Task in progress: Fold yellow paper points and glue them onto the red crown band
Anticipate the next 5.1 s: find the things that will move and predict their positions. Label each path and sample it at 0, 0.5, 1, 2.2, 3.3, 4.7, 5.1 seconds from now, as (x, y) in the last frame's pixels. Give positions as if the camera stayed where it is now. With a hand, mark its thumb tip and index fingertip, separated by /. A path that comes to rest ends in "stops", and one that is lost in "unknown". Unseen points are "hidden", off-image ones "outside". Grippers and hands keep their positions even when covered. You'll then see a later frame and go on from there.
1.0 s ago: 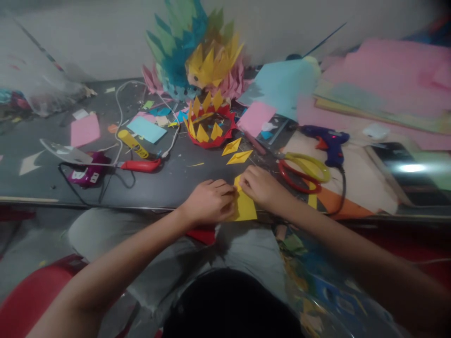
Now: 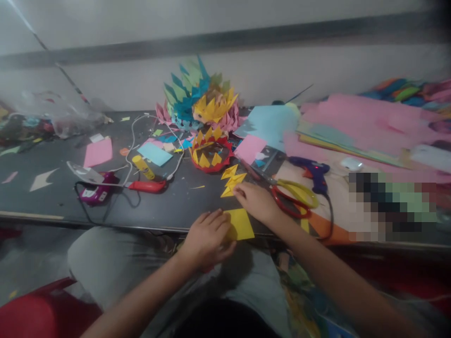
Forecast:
yellow paper square: (240, 224) (233, 215) (228, 207) (227, 212) (227, 212) stops
left hand: (234, 242)/(232, 226) (224, 222)/(221, 207) (218, 203)/(217, 198) (210, 214)/(218, 212) (209, 216)/(218, 216) (209, 216)/(217, 216) (212, 219)/(224, 214)
right hand: (237, 192)/(235, 195) (236, 209)/(233, 202) (238, 202)/(233, 193) (242, 214)/(233, 211) (241, 215)/(234, 211) (245, 214)/(234, 215) (242, 215)/(234, 217)

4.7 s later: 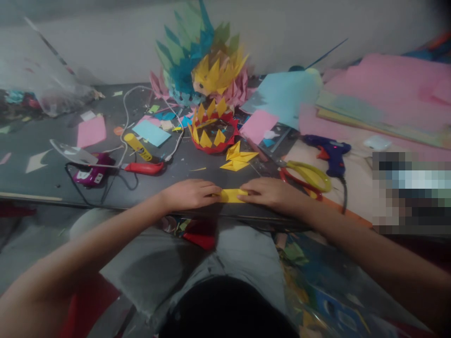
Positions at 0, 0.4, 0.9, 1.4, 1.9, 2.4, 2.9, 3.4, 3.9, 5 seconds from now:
yellow paper square: (232, 195) (233, 197) (227, 197) (231, 196) (226, 198) (229, 196) (229, 204) stops
left hand: (210, 199)/(219, 199) (213, 202)/(226, 197) (202, 209)/(215, 195) (216, 206)/(213, 196) (216, 193)/(218, 193) (219, 185)/(214, 198) (221, 192)/(220, 192) (222, 201)/(223, 195) (222, 202)/(224, 196) (231, 213)/(226, 192)
right hand: (249, 198)/(237, 198) (246, 198)/(237, 200) (248, 197)/(236, 199) (254, 194)/(242, 194) (227, 194)/(226, 194) (233, 183)/(233, 188) (233, 192)/(225, 191) (235, 193)/(225, 193) (234, 194)/(224, 194) (231, 196)/(226, 192)

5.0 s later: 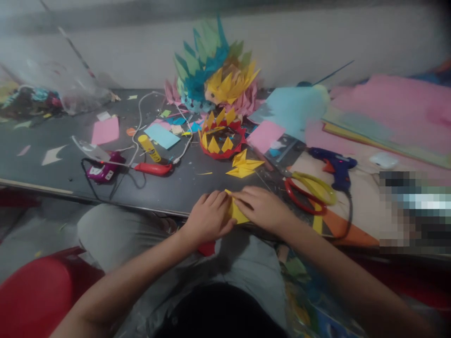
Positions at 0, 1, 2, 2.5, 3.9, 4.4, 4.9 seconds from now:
yellow paper square: (237, 211) (236, 209) (237, 193) (237, 204) (236, 209) stops
left hand: (236, 219)/(232, 198) (224, 195)/(233, 188) (229, 196)/(226, 178) (229, 194)/(226, 199) (227, 205)/(231, 203) (226, 205)/(230, 205) (233, 206)/(232, 199)
right hand: (237, 202)/(232, 198) (234, 199)/(233, 187) (245, 193)/(247, 187) (244, 192)/(244, 195) (241, 201)/(234, 204) stops

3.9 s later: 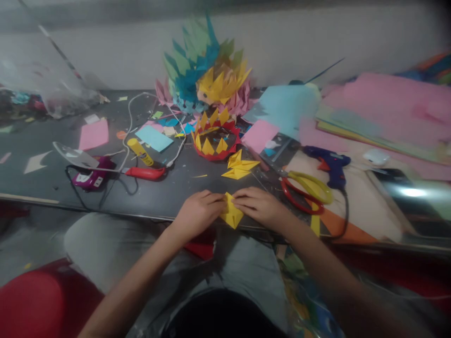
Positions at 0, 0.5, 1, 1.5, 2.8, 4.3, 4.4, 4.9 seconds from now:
left hand: (222, 208)/(227, 206) (221, 208)/(225, 207) (228, 209)/(227, 201) (243, 235)/(231, 204) (226, 201)/(225, 201) (214, 197)/(222, 195) (214, 197)/(222, 196) (221, 199)/(222, 197)
right hand: (237, 203)/(230, 206) (237, 204)/(229, 205) (235, 204)/(229, 205) (237, 199)/(233, 201) (239, 199)/(240, 198) (235, 207)/(230, 206) (237, 208)/(230, 206) (240, 200)/(232, 194)

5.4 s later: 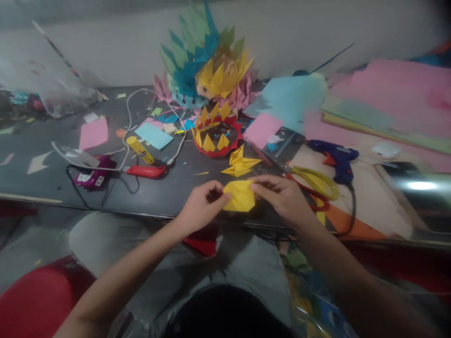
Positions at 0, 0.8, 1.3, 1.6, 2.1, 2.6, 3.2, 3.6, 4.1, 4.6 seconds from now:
yellow paper square: (240, 196) (242, 206) (244, 205) (245, 200) (245, 204) (244, 207) (244, 208) (246, 207) (246, 208) (247, 196)
left hand: (230, 192)/(225, 196) (232, 193)/(231, 190) (229, 195)/(231, 195) (227, 193)/(229, 195) (228, 196)/(232, 196) (227, 197)/(227, 198) (224, 200)/(223, 197) (231, 209)/(235, 203) (230, 210)/(235, 203) (240, 209)/(236, 206)
right hand: (250, 186)/(246, 182) (239, 193)/(238, 195) (238, 194)/(236, 196) (244, 193)/(245, 194) (244, 194)/(238, 194) (251, 201)/(239, 201) (249, 202)/(240, 202) (255, 206)/(243, 198) (259, 205)/(250, 202) (256, 214)/(249, 206)

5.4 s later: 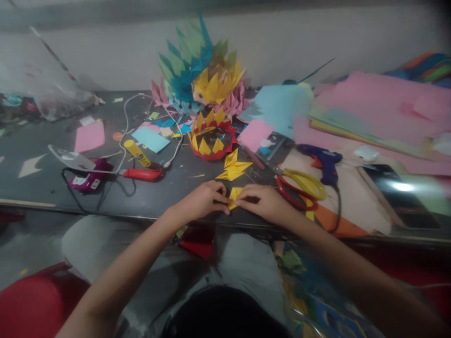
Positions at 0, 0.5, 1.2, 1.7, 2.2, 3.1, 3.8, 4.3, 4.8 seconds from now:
left hand: (230, 212)/(235, 205) (229, 210)/(231, 209) (241, 231)/(237, 206) (238, 229)/(236, 205) (246, 225)/(237, 204) (218, 199)/(221, 201) (219, 198)/(223, 199) (217, 200)/(220, 202) (214, 205)/(217, 203)
right hand: (236, 202)/(236, 204) (236, 200)/(237, 201) (236, 196)/(246, 200) (242, 198)/(249, 196) (240, 192)/(243, 192) (229, 197)/(228, 197) (238, 196)/(228, 201) (238, 196)/(227, 201) (236, 198)/(224, 202)

